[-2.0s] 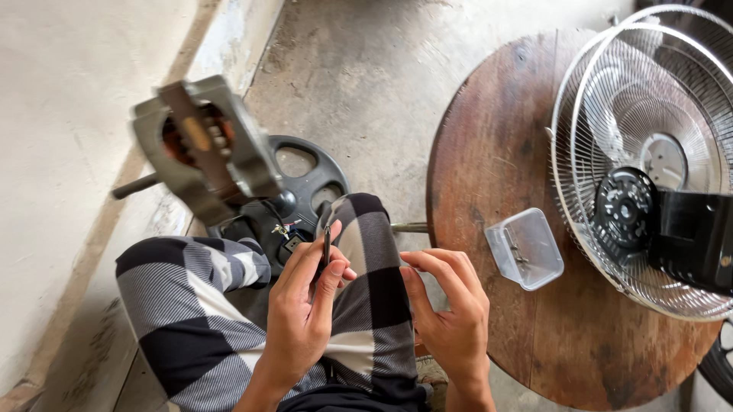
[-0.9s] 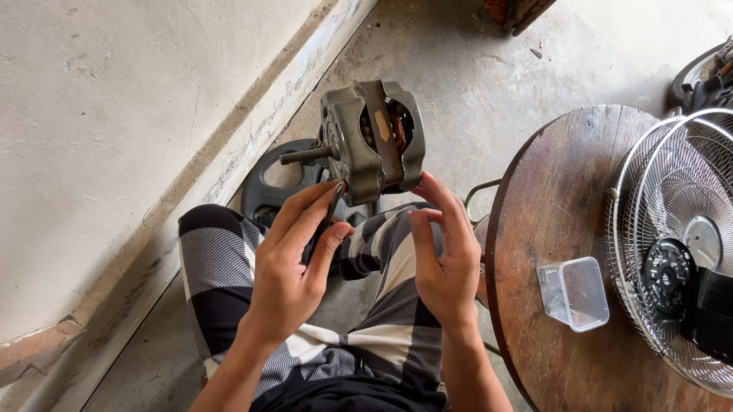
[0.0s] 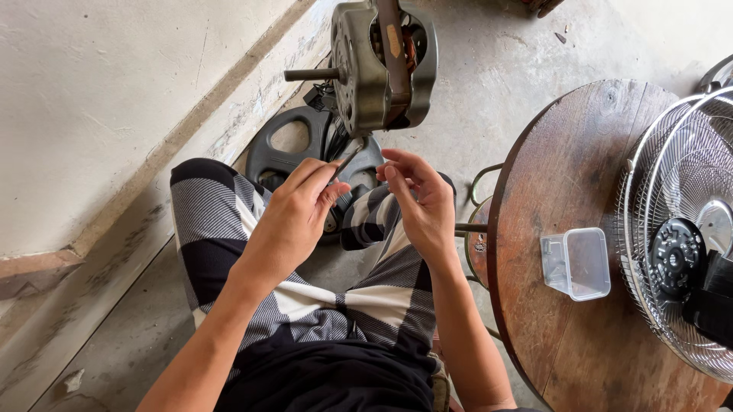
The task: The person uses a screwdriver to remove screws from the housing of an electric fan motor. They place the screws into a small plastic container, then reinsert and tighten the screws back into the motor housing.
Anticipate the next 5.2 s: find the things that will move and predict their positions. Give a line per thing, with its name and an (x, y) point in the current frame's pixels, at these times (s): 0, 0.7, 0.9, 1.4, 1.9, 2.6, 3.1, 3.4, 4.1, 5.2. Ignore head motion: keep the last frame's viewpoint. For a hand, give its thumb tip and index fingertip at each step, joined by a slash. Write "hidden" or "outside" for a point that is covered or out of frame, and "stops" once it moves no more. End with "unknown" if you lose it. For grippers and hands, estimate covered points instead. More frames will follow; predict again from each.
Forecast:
black-handled screwdriver: (340, 168) (320, 149) (316, 139) (313, 133) (311, 129) (314, 119) (316, 123) (316, 126) stops
left hand: (341, 189)/(343, 167) (333, 165)/(318, 145) (331, 157)/(320, 130) (329, 151)/(318, 123) (318, 150)/(300, 128) (321, 136)/(308, 113) (324, 142)/(313, 121) (323, 140)/(317, 133) (325, 141)/(308, 136) (318, 145)/(302, 134)
right hand: (389, 170)/(384, 152) (396, 133)/(385, 127) (392, 129)/(384, 127) (390, 122)/(384, 118) stops

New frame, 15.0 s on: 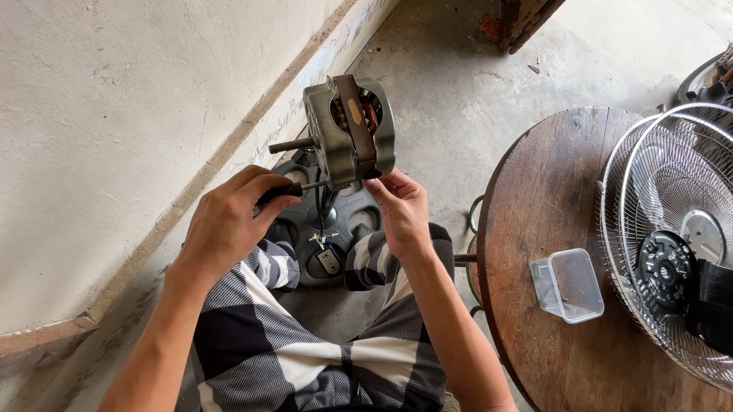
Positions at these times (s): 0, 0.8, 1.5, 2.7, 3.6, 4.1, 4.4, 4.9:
left hand: (296, 206)/(288, 190) (301, 207)/(286, 189) (300, 208)/(287, 189) (301, 204)/(286, 192) (301, 203)/(290, 197) (311, 213)/(297, 186) stops

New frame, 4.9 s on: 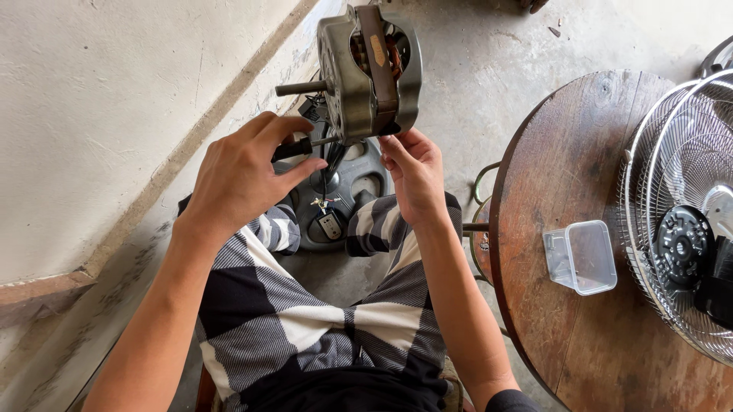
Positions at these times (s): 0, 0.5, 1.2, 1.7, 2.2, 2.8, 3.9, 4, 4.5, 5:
left hand: (319, 168)/(305, 138) (315, 160)/(301, 142) (315, 162)/(301, 146) (311, 165)/(298, 146) (315, 163)/(301, 150) stops

